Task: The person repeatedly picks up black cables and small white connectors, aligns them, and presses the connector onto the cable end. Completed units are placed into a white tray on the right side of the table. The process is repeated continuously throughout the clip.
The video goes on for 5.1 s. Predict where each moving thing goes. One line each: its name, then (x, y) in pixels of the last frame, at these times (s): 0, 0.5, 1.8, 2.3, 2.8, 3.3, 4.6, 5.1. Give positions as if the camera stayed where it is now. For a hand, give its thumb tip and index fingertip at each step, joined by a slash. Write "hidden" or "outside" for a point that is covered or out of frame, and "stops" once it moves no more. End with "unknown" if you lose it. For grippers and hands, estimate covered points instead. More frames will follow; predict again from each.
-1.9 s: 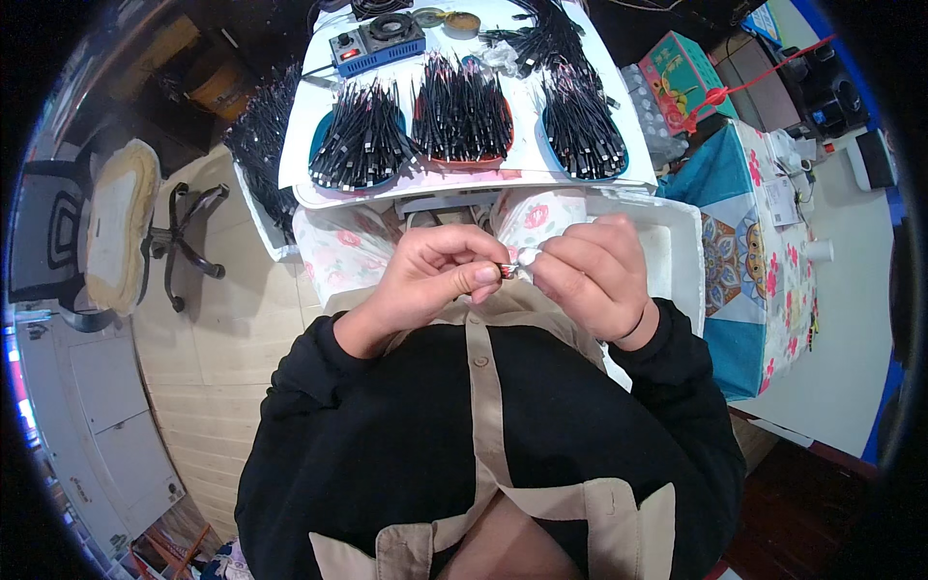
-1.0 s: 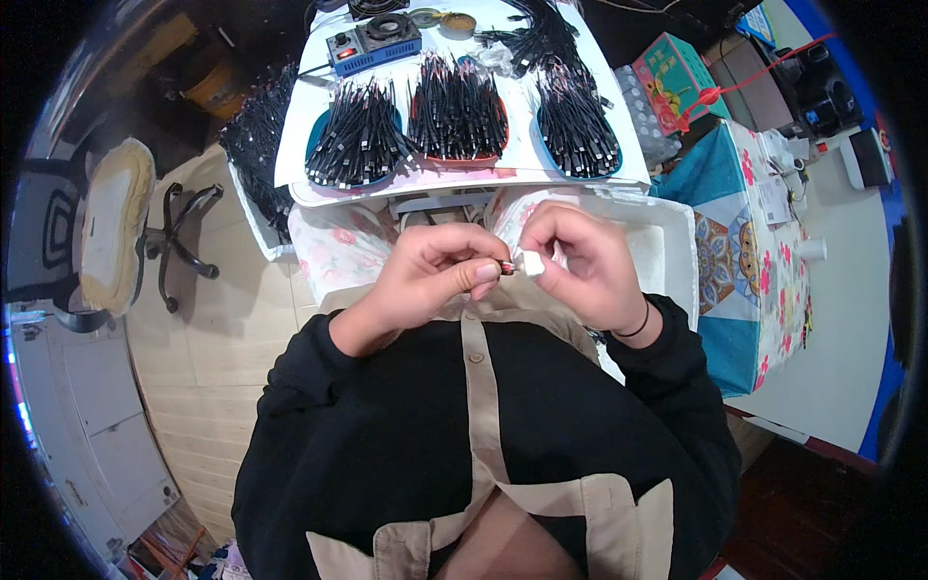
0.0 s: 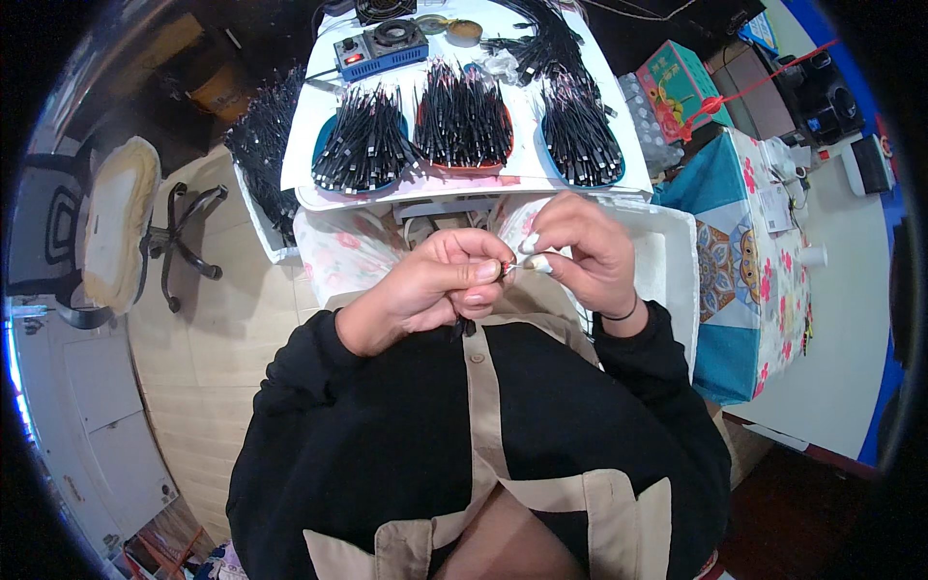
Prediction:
black multi-head cable bundle: (497, 273) (505, 260) (428, 31) (422, 27) (420, 35) (417, 19) (331, 74) (343, 57)
left hand: (489, 266)/(508, 266) (492, 260)/(509, 252) (446, 34)/(448, 31) (437, 33)/(437, 30) (433, 39)/(433, 34) (437, 24)/(436, 21) (370, 41)/(364, 39) (393, 16)/(389, 12)
right hand: (536, 259)/(533, 243) (531, 256)/(527, 240) (449, 277)/(450, 270) (450, 274)/(455, 265) (451, 273)/(456, 261) (452, 264)/(455, 255) (455, 269)/(460, 262) (462, 270)/(464, 264)

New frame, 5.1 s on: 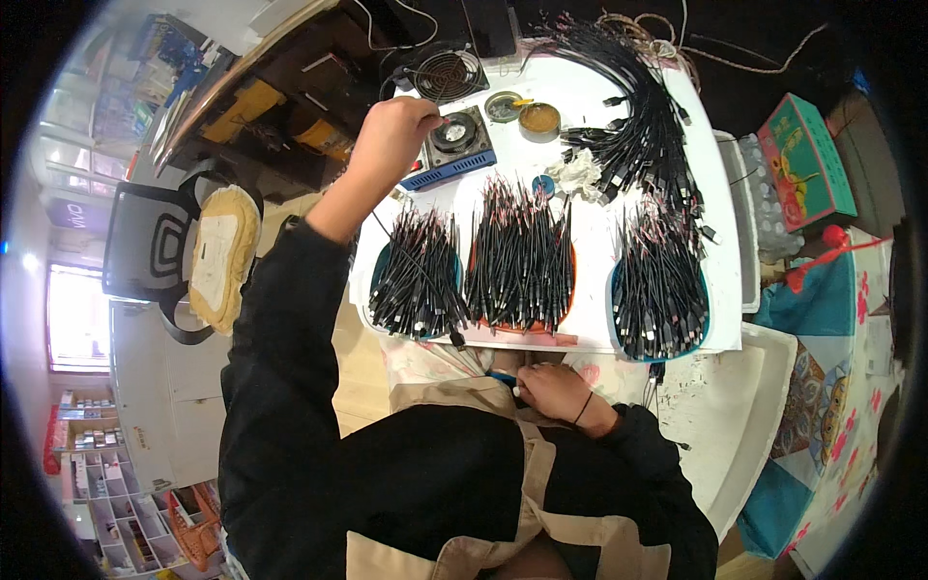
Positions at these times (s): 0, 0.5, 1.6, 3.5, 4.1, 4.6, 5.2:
black multi-head cable bundle: (389, 181) (420, 565) (644, 433) hidden hidden hidden hidden
black multi-head cable bundle: hidden hidden hidden (464, 388) (450, 399) (460, 412) (483, 409)
left hand: (439, 122)/(435, 114) outside (432, 251)/(418, 250) (460, 387)/(475, 381) (448, 394)/(463, 388) (451, 408)/(468, 405) (475, 416)/(492, 401)
right hand: (522, 391)/(527, 385) (456, 536)/(479, 480) (647, 407)/(655, 413) (472, 394)/(481, 382) (473, 421)/(476, 410) (473, 422)/(472, 399) (497, 413)/(493, 398)

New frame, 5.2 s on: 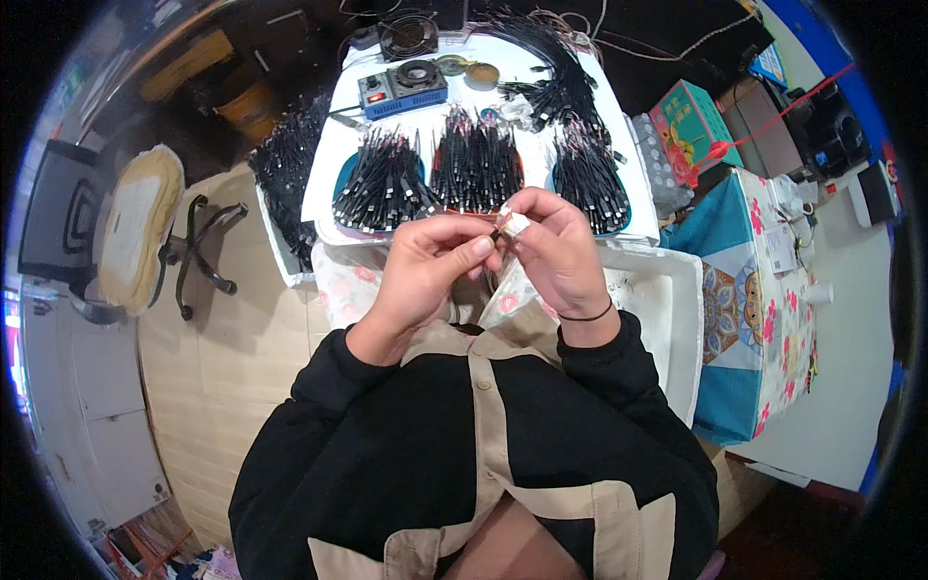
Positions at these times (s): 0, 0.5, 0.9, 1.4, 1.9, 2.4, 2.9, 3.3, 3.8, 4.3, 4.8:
black multi-head cable bundle: (494, 233) (513, 236) (513, 221) (510, 216) (508, 222) (513, 226) (514, 224) (511, 213) (495, 143) (501, 298) (490, 258)
left hand: (485, 245)/(498, 231) (509, 233)/(515, 226) (511, 215)/(517, 214) (504, 189)/(517, 184) (505, 223)/(514, 210) (505, 231)/(518, 225) (513, 231)/(524, 235) (508, 215)/(519, 220) (487, 98)/(504, 105) (502, 297)/(515, 307) (489, 234)/(511, 227)
right hand: (513, 225)/(505, 217) (585, 195)/(584, 182) (594, 175)/(601, 178) (532, 246)/(524, 240) (543, 220)/(540, 205) (535, 219)/(524, 208) (592, 142)/(586, 141) (598, 109)/(610, 114) (544, 232)/(549, 226) (548, 221)/(532, 204) (533, 233)/(532, 218)

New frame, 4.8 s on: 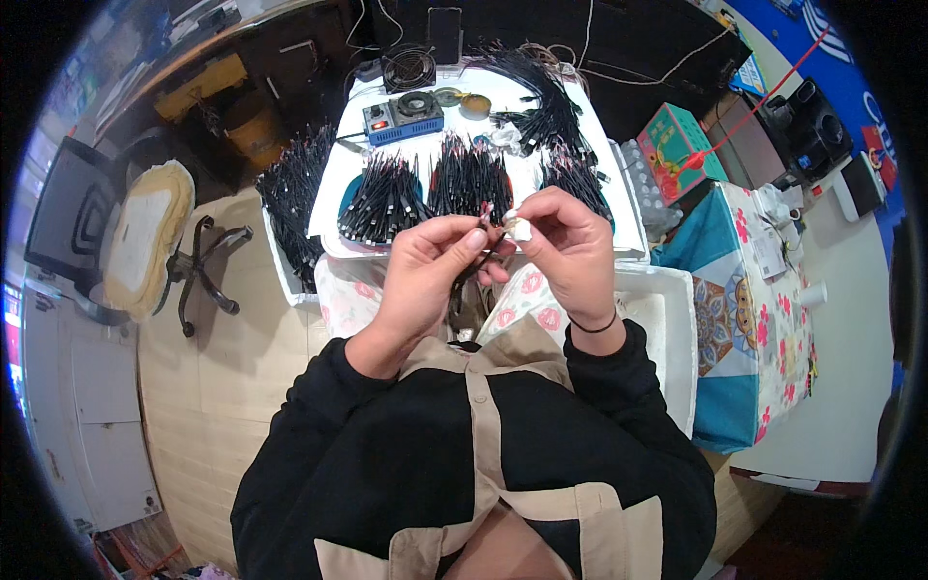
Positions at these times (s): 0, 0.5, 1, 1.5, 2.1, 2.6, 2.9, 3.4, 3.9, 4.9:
black multi-head cable bundle: (478, 254) (491, 238) (496, 260) (500, 269) (489, 253) (486, 268) (497, 271) (501, 272) (500, 264) (489, 240)
left hand: (477, 234)/(497, 228) (487, 242)/(502, 232) (488, 257)/(503, 258) (494, 272)/(507, 274) (484, 255)/(497, 250) (482, 263)/(500, 270) (492, 272)/(504, 276) (499, 273)/(511, 275) (498, 262)/(511, 270) (485, 242)/(498, 245)
right hand: (515, 229)/(514, 216) (521, 229)/(509, 218) (519, 241)/(505, 220) (512, 241)/(496, 237) (512, 247)/(510, 235) (509, 264)/(512, 239) (524, 258)/(511, 240) (512, 254)/(504, 238) (517, 247)/(499, 226) (495, 222)/(487, 200)

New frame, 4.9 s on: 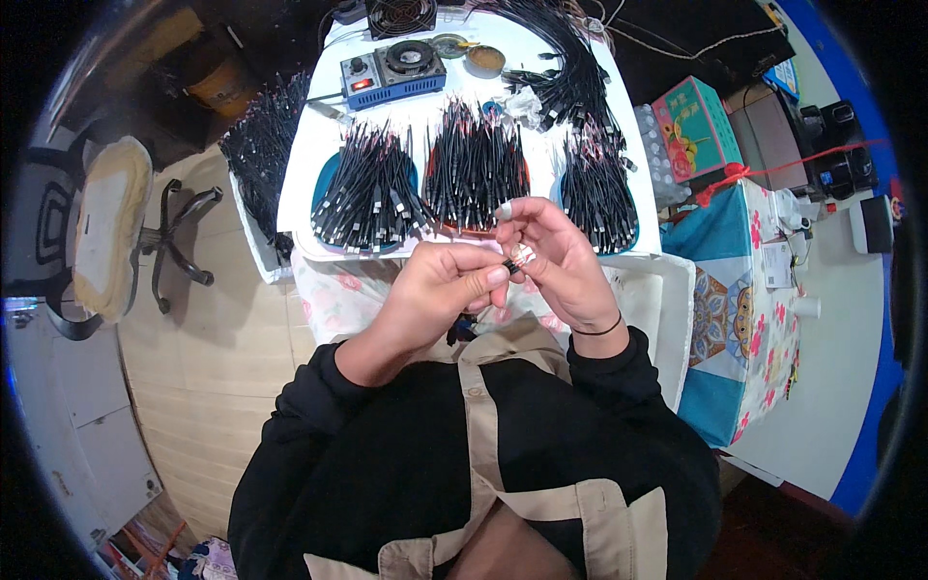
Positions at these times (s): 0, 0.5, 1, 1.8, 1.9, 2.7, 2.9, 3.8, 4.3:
black multi-head cable bundle: (508, 270) (499, 286) (485, 299) (523, 316) (514, 314) (494, 321) (504, 322) (477, 362) (501, 349)
left hand: (502, 273)/(517, 272) (498, 296)/(508, 292) (486, 305)/(497, 307) (511, 329)/(518, 315) (505, 324)/(510, 308) (496, 334)/(500, 321) (497, 328)/(502, 315) (476, 350)/(488, 338) (493, 353)/(505, 338)
right hand: (519, 254)/(507, 212) (532, 266)/(526, 254) (583, 260)/(580, 247) (546, 317)/(533, 309) (547, 315)/(539, 298) (543, 325)/(547, 308) (532, 323)/(538, 312) (553, 328)/(554, 312) (531, 349)/(530, 340)

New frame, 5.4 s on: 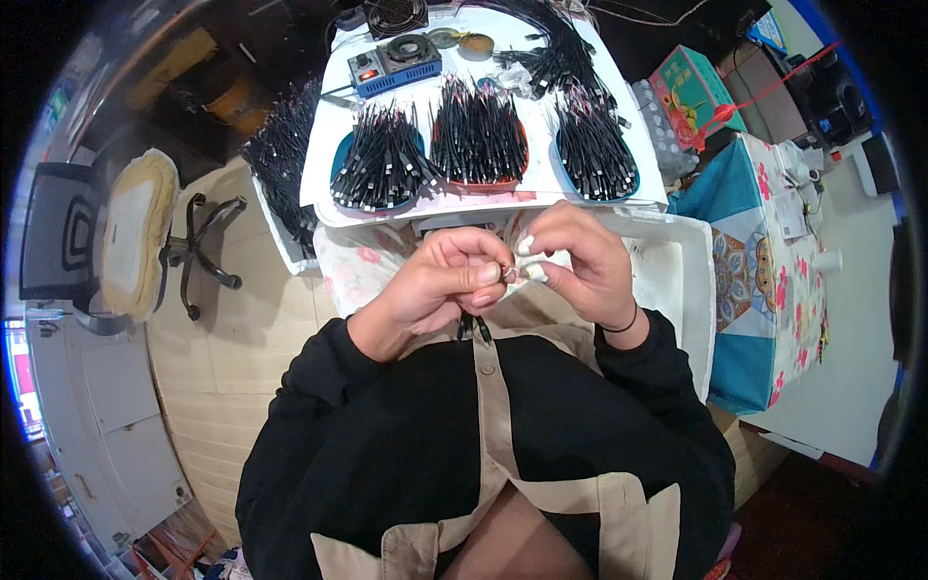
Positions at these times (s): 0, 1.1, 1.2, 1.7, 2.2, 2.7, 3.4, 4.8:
black multi-head cable bundle: (497, 280) (481, 174) (473, 115) (436, 50) (438, 49) (441, 51) (347, 75) (438, 110)
left hand: (492, 270)/(508, 264) (492, 154)/(497, 151) (487, 84)/(486, 82) (455, 49)/(456, 44) (453, 51)/(456, 46) (456, 53)/(457, 50) (381, 56)/(377, 51) (446, 41)/(442, 40)
right hand: (532, 268)/(528, 249) (533, 197)/(522, 170) (513, 213)/(498, 188) (461, 290)/(458, 286) (463, 289)/(463, 283) (465, 287)/(463, 281) (466, 282)/(466, 277) (500, 255)/(492, 235)

